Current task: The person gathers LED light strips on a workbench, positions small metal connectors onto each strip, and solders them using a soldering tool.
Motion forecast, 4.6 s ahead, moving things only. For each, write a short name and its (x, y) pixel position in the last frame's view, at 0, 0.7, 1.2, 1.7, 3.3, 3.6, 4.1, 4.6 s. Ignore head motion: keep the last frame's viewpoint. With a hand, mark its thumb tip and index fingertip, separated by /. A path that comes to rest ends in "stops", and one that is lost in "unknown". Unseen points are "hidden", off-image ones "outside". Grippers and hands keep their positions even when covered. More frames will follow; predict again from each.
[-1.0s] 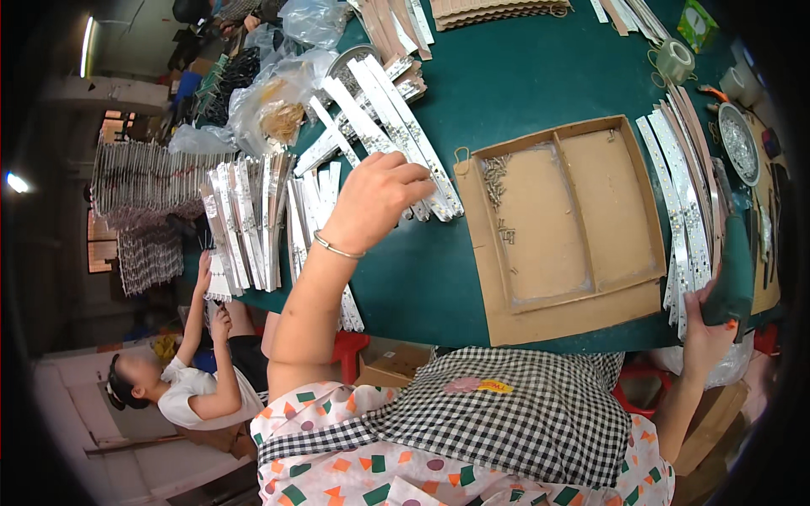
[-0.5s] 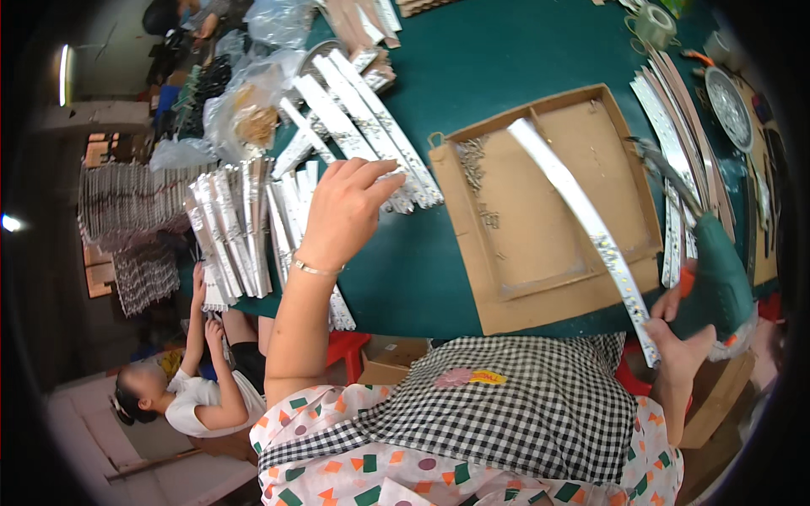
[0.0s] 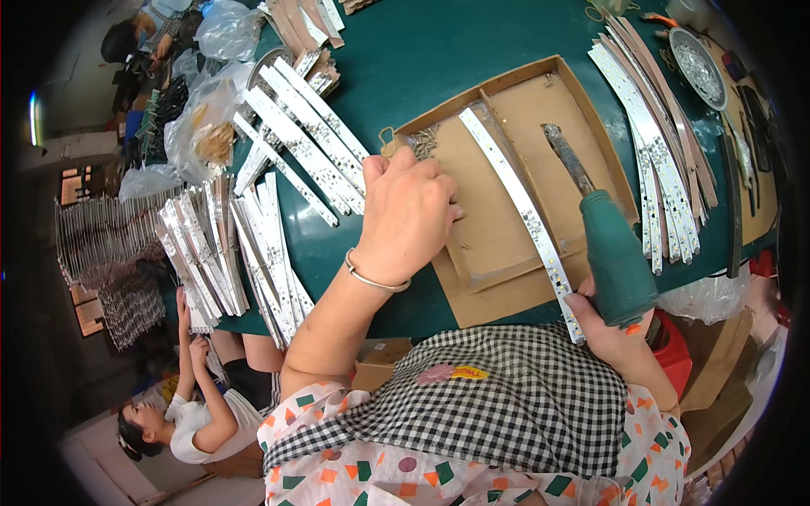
green soldering gun: (607, 234) (642, 221) (651, 220) (651, 220) (660, 244) (656, 256) (654, 265) (644, 271)
left hand: (447, 207)/(446, 197) (464, 209)/(459, 202) (479, 213)/(478, 206) (510, 218)/(514, 212) (503, 220)/(506, 213) (507, 220)/(510, 215) stops
right hand: (572, 297)/(584, 277) (589, 280)/(603, 274) (598, 286)/(616, 249) (599, 288)/(616, 254) (617, 321)/(628, 273) (634, 335)/(642, 279) (630, 340)/(646, 287) (623, 338)/(642, 296)

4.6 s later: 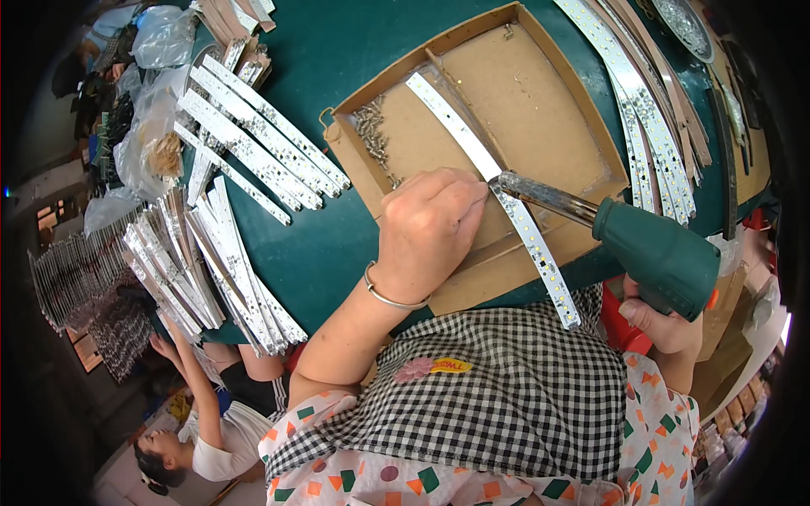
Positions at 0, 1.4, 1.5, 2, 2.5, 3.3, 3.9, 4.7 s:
green soldering gun: (635, 239) (712, 179) (707, 170) (656, 142) (667, 138) (718, 192) (600, 204) (637, 177)
white LED strip: (504, 194) (501, 180) (497, 172) (249, 122) (250, 138) hidden hidden hidden
white LED strip: hidden hidden hidden hidden hidden (591, 162) (500, 195) (500, 198)
left hand: (476, 197)/(478, 193) (535, 292)/(555, 267) (530, 313)/(549, 289) (293, 181)/(309, 166) (298, 186)/(309, 169) (425, 230)/(422, 224) (437, 224)/(431, 221) (476, 198)/(473, 187)
right hand: (617, 315)/(634, 267) (660, 229)/(682, 196) (662, 216)/(683, 189) (657, 193)/(679, 154) (660, 178)/(685, 144) (641, 254)/(684, 192) (564, 285)/(573, 235) (590, 256)/(607, 239)

